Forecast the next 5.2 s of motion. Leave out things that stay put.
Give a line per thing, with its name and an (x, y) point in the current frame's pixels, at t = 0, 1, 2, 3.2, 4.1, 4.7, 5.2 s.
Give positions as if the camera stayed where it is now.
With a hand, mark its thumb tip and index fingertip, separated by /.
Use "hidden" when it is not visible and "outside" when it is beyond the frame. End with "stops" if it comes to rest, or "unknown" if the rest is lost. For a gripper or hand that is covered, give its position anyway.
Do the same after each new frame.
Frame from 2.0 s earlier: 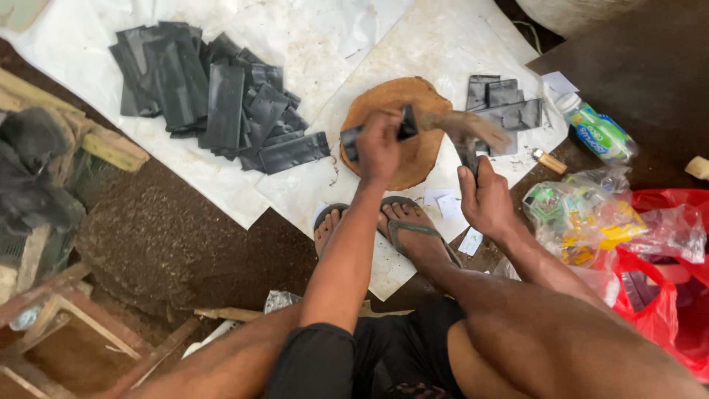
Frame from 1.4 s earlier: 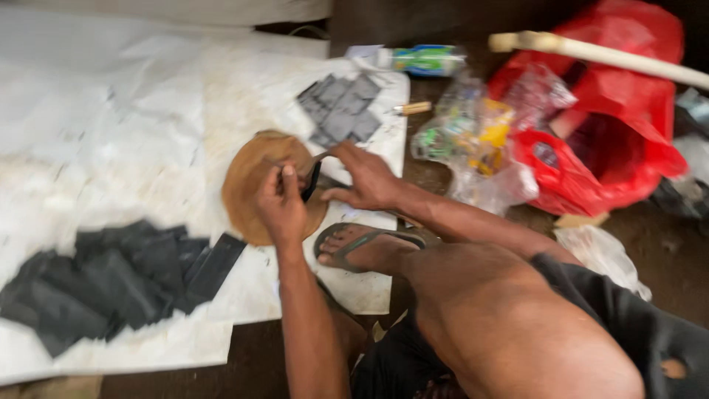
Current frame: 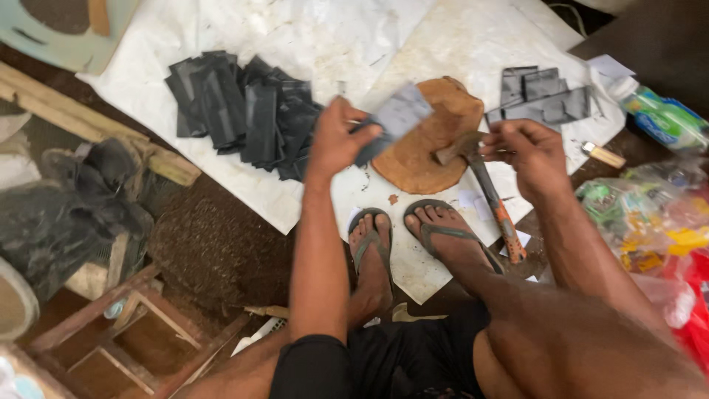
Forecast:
folded black plastic bag: (390, 122) (246, 115) stops
folded black plastic bag: (548, 109) (551, 115) (428, 138) (414, 129) (409, 132) stops
thin metal nail: (341, 89) hidden hidden hidden (421, 118) hidden hidden
left hand: (379, 130)/(356, 120) (418, 121)/(417, 115) (404, 148)/(399, 142) (375, 131)/(373, 117) (417, 116)/(418, 115) (425, 118)/(426, 110) (423, 122)/(430, 108)
right hand: (506, 128)/(495, 129) (558, 114)/(587, 108) (469, 139)/(470, 125) (491, 150)/(512, 145) (472, 201)/(492, 202) (472, 202)/(493, 203) (480, 198)/(483, 204)

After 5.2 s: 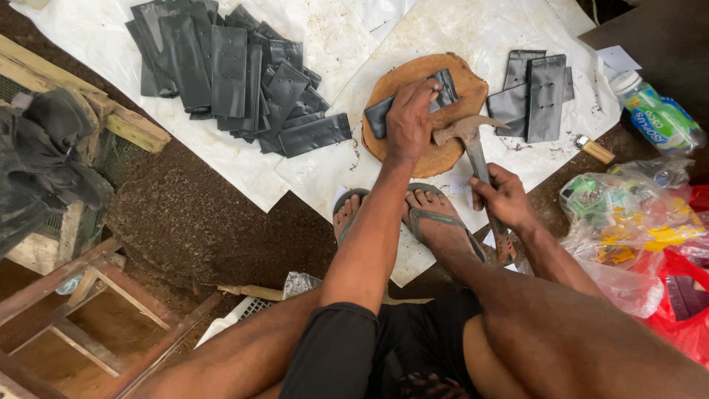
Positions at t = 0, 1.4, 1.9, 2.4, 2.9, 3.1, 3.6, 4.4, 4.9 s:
claw hammer with orange and black handle: (483, 177) (567, 140) (505, 131) (516, 132) (475, 167) (473, 172) stops
folded black plastic bag: (411, 104) (401, 110) (397, 112) (408, 87) (369, 109) (386, 156) (373, 203) (401, 159) (217, 82)
thin metal nail: hidden hidden hidden (389, 67) (357, 59) hidden hidden hidden hidden
left hand: (427, 96)/(436, 81) (425, 96)/(433, 81) (429, 99)/(438, 82) (407, 70)/(412, 65) (362, 60)/(376, 57) (420, 72)/(432, 81) (410, 79)/(416, 90) (427, 123)/(410, 106) (215, 55)/(196, 73)
right hand: (472, 180)/(475, 187) (545, 146)/(548, 130) (493, 136)/(500, 122) (500, 146)/(506, 155) (461, 160)/(486, 157) (441, 145)/(453, 89) (413, 131)/(412, 112) (448, 105)/(447, 106) (559, 100)/(568, 96)

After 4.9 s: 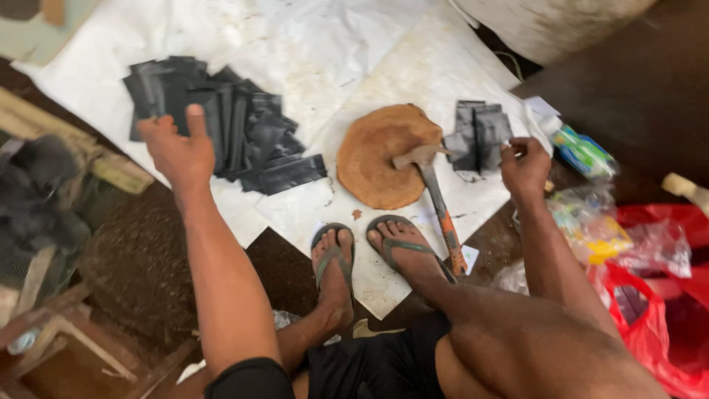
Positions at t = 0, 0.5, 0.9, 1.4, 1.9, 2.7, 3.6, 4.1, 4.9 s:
claw hammer with orange and black handle: (436, 202) (436, 202) (436, 202) (435, 206) (481, 205) (480, 212) (483, 176) (480, 106) (453, 155)
folded black plastic bag: (492, 139) (491, 139) (476, 147) (357, 159) (390, 163) (388, 163) (389, 161) (395, 154) (396, 153)
thin metal nail: hidden hidden (406, 159) (335, 151) (358, 147) (395, 140) hidden hidden hidden
left hand: (205, 109)/(185, 124) (393, 157)/(380, 169) (431, 160)/(427, 147) (347, 154)/(346, 141) (371, 132)/(365, 114) (402, 144)/(401, 140) (406, 149)/(411, 139) (422, 137)/(424, 131) (423, 131)/(425, 129)
right hand: (504, 144)/(511, 141) (476, 152)/(506, 146) (476, 158)/(482, 152) (422, 207)/(437, 208) (469, 207)/(468, 212) (470, 215)/(469, 221) (470, 189)/(478, 194) (488, 133)/(516, 130) (446, 164)/(463, 164)

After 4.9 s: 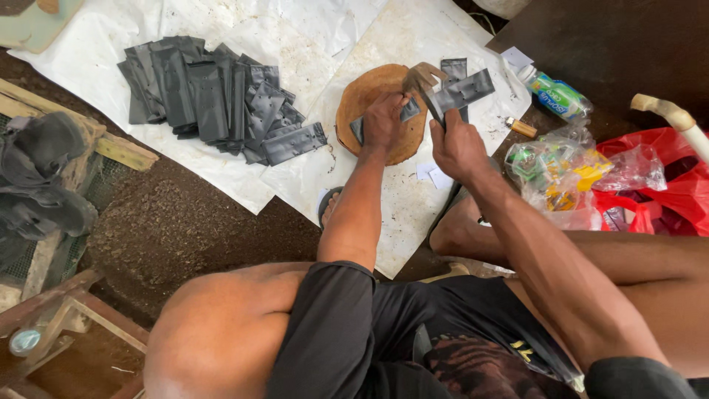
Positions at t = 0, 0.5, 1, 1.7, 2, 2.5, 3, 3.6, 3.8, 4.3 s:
claw hammer with orange and black handle: (438, 111) (441, 118) (440, 114) (438, 113) (442, 103) (441, 115) (444, 121) (421, 178) (409, 175) (408, 176)
folded black plastic bag: (384, 119) (384, 122) (384, 123) (385, 122) (386, 122) (385, 123) (385, 122) (372, 99) stops
thin metal nail: hidden (400, 92) (401, 94) (403, 96) (407, 96) (407, 98) (381, 85) (350, 69) (348, 66) (341, 59)
left hand: (407, 92)/(408, 93) (403, 94)/(405, 91) (405, 98)/(410, 95) (403, 97)/(406, 98) (411, 99)/(411, 93) (407, 103)/(411, 94) (405, 103)/(412, 92) (355, 59)/(368, 54) (362, 52)/(379, 50) (350, 53)/(364, 53)
right hand: (432, 121)/(448, 121) (436, 128)/(448, 136) (434, 126)/(448, 130) (433, 125)/(447, 129) (439, 118)/(450, 118) (436, 127)/(450, 131) (440, 133)/(452, 135) (406, 156)/(413, 171) (399, 168)/(413, 185) (408, 142)/(430, 164)

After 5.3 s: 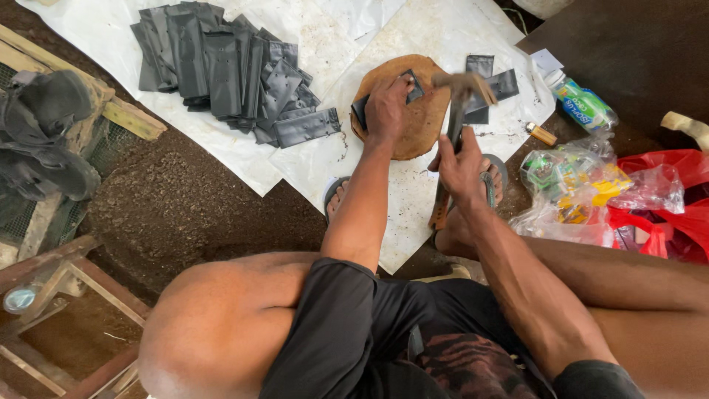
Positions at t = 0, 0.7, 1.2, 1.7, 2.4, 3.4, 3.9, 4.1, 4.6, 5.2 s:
claw hammer with orange and black handle: (454, 133) (456, 120) (422, 172) stops
folded black plastic bag: (388, 100) (390, 78) (410, 95) (437, 119) (378, 80) (236, 59) stops
folded black plastic bag: (492, 90) (492, 90) (492, 90) (492, 90) (492, 90) (483, 97) (491, 82) (476, 53) (388, 89) (390, 90)
thin metal nail: hidden (361, 62) (406, 48) hidden hidden hidden hidden hidden (336, 96) (387, 68)
left hand: (409, 81)/(410, 74) (378, 53)/(382, 56) (416, 45)/(425, 60) (450, 68)/(450, 79) (398, 71)/(394, 76) (386, 97)/(391, 99) (384, 87)/(389, 93) (379, 79)/(384, 87) (370, 87)/(345, 93) (399, 66)/(396, 64)
right hand: (441, 133)/(444, 133) (438, 123)/(445, 131) (430, 109)/(443, 110) (443, 106)/(457, 110) (360, 47)/(382, 36) (468, 97)/(526, 73) (504, 60)/(508, 60) (480, 34)/(487, 34) (411, 75)/(413, 62) (417, 146)/(438, 155)

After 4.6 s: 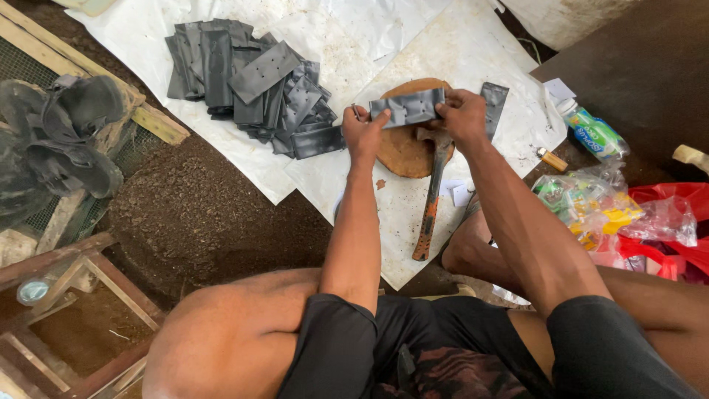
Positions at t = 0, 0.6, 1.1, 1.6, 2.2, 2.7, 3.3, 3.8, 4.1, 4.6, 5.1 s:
claw hammer with orange and black handle: (434, 186) (433, 189) (432, 191) (432, 192) (446, 188) (506, 84) (483, 90) (470, 117) (474, 140) (459, 184) (442, 196)
folded black plastic bag: (407, 109) (408, 109) (406, 113) (406, 112) (407, 110) (407, 110) (405, 111) (406, 110) (408, 110) (378, 97) (428, 135)
thin metal nail: (356, 112) (407, 89) (410, 95) (415, 95) (427, 95) (432, 94) (431, 95) (431, 94) hidden hidden hidden
left hand: (389, 106)/(365, 110) (418, 87)/(416, 85) (420, 92)/(419, 92) (423, 94)/(420, 92) (430, 96)/(431, 93) (432, 94)/(433, 91) (427, 100)/(433, 92) (428, 99)/(437, 91) (426, 86)/(426, 86) (355, 57)/(368, 55) (450, 89)/(454, 100)
right hand: (430, 96)/(432, 84) (431, 164)/(451, 174) (420, 177)/(439, 187) (419, 177)/(438, 187) (437, 180)/(439, 181) (492, 96)/(499, 105) (472, 109)/(485, 97) (459, 125)/(470, 124) (462, 129)/(469, 134) (442, 157)/(447, 169) (429, 135)/(449, 121)

